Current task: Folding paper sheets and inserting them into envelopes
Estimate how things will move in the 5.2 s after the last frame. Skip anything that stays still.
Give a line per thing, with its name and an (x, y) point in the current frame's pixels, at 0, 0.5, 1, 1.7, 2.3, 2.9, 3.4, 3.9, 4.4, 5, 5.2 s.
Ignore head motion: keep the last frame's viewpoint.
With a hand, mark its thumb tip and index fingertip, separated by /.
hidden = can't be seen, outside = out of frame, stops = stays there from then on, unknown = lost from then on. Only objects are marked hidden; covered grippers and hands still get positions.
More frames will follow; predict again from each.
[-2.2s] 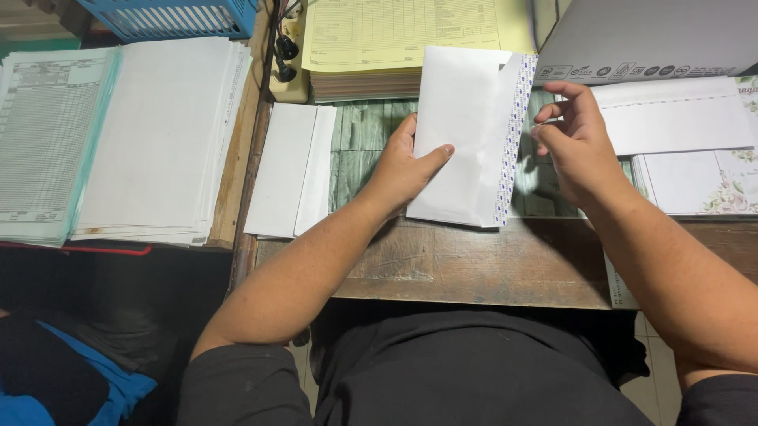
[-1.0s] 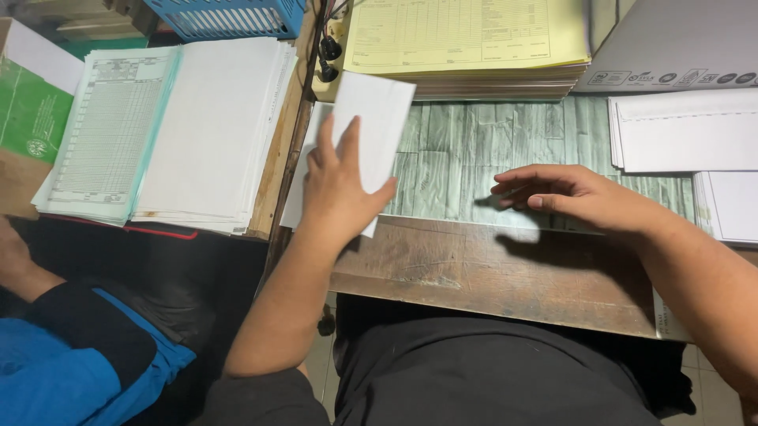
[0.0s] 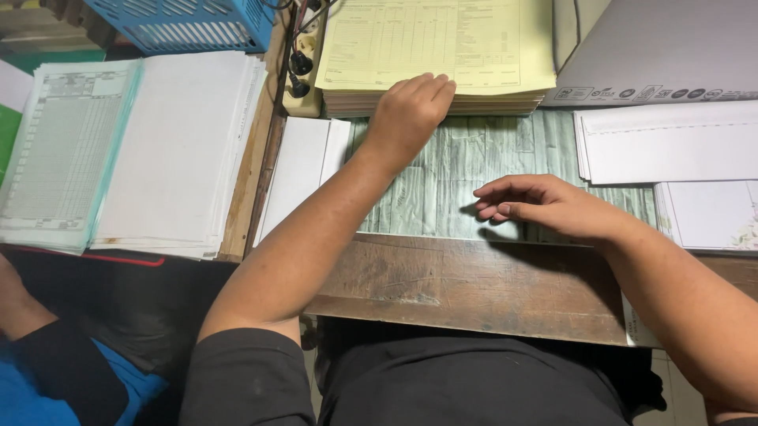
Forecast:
yellow printed form sheet: (436, 38) (437, 84) (460, 184) (466, 188) (461, 191) (458, 189) stops
left hand: (435, 111)/(454, 85) (477, 140)/(480, 142) (472, 253)/(475, 250) (464, 245)/(475, 193) (473, 248)/(478, 178) (473, 240)/(473, 171) (475, 241)/(473, 170) (480, 237)/(470, 161) (476, 238)/(468, 169) (473, 238)/(473, 173) (472, 238)/(473, 173)
right hand: (501, 208)/(475, 196) (574, 114)/(536, 141) (550, 166)/(553, 140) (584, 151)/(571, 145) (536, 180)/(534, 168) (534, 188)/(515, 151) (526, 202)/(508, 175) (519, 208)/(501, 179) (507, 209)/(499, 177) (501, 209)/(495, 176) (501, 209)/(493, 173)

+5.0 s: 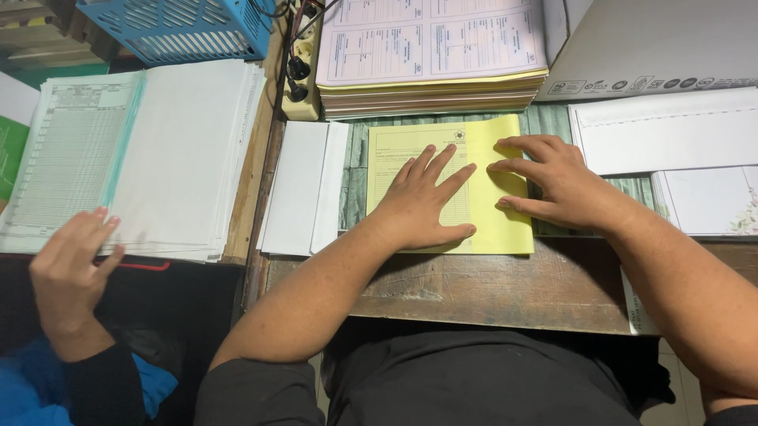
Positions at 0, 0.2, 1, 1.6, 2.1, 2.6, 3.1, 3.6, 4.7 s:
right hand: (499, 205)/(492, 172) (499, 204)/(490, 170) (505, 213)/(489, 169) (509, 219)/(491, 168) stops

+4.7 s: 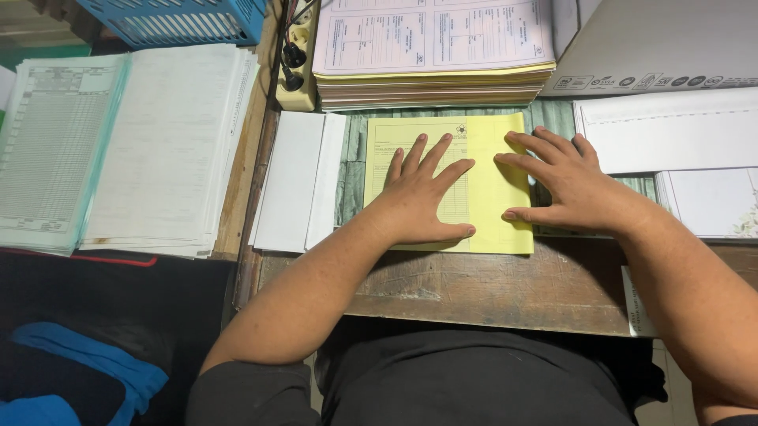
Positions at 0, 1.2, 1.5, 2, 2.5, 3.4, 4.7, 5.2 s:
left hand: (473, 233)/(473, 160) (475, 246)/(472, 160) (484, 239)/(472, 159) (482, 244)/(468, 164) (474, 242)/(461, 165) (480, 247)/(467, 165) stops
right hand: (507, 219)/(495, 158) (507, 219)/(496, 157) (507, 219)/(495, 158) (487, 202)/(504, 139) (444, 210)/(450, 140) (486, 226)/(513, 153) (488, 235)/(514, 156) (559, 347)/(538, 306)

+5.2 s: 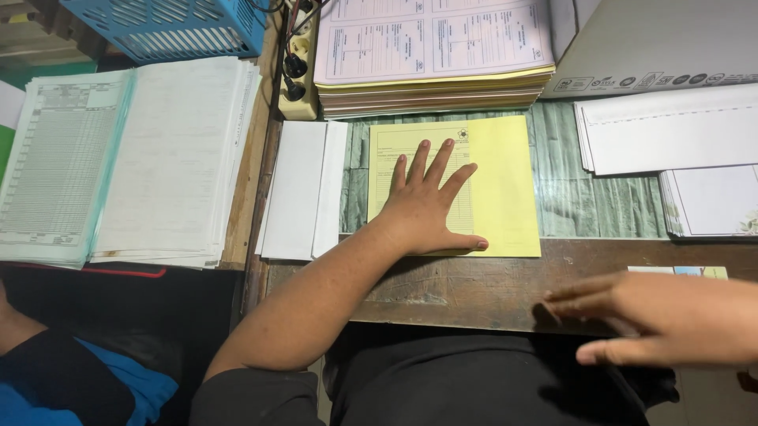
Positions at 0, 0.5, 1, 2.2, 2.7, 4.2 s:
yellow printed form sheet: (454, 187) (453, 186) (476, 162) (469, 189) (465, 187) (454, 193)
left hand: (486, 248)/(473, 163) (488, 246)/(475, 155) (495, 230)/(460, 120) (479, 248)/(494, 198) (464, 238)/(455, 210) (467, 230)/(458, 162)
right hand: (570, 348)/(547, 307) (502, 199)/(506, 132) (533, 174)/(544, 117) (541, 190)/(538, 173) (509, 210)/(499, 182) (496, 228)/(488, 163)

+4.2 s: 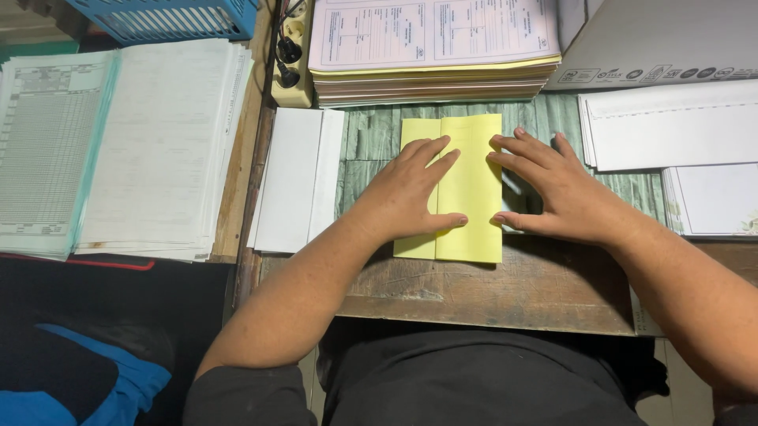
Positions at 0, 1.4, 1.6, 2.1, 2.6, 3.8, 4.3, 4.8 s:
left hand: (463, 226)/(456, 156) (462, 232)/(463, 154) (462, 233)/(463, 154) (462, 232)/(463, 154) (460, 264)/(464, 154) (460, 268)/(458, 158) (458, 268)/(461, 149) (465, 269)/(458, 144)
right hand: (492, 225)/(486, 158) (501, 243)/(491, 150) (502, 245)/(493, 149) (501, 245)/(495, 149) (502, 253)/(494, 151) (487, 282)/(481, 190) (512, 295)/(492, 249) (480, 192)/(505, 129)

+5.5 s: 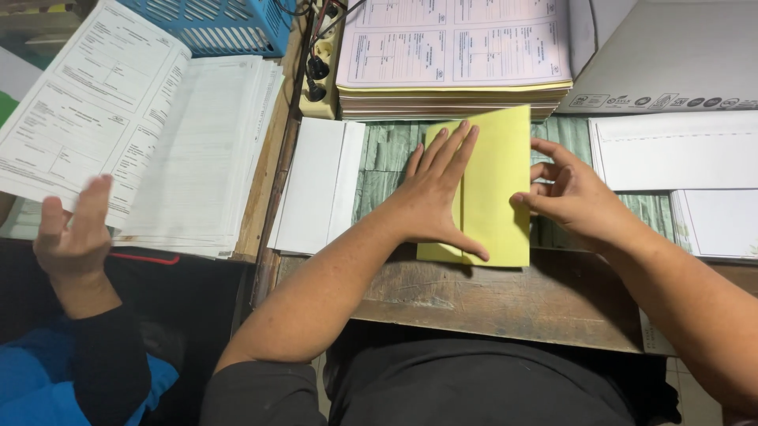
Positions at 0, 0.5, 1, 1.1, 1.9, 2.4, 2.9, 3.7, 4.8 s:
yellow printed form sheet: (476, 189) (494, 184) (477, 198) (480, 198) (492, 196) (490, 200) stops
left hand: (490, 259)/(473, 130) (436, 135)/(423, 111) (453, 172)/(424, 98) (458, 158)/(432, 112) (477, 191)/(494, 162) (490, 222)/(493, 176) (492, 231)/(496, 180) stops
right hand: (522, 200)/(530, 144) (524, 197)/(528, 186) (517, 207)/(508, 184) (516, 207)/(509, 185) (522, 205)/(512, 181) (519, 206)/(521, 165) (518, 211)/(521, 164) stops

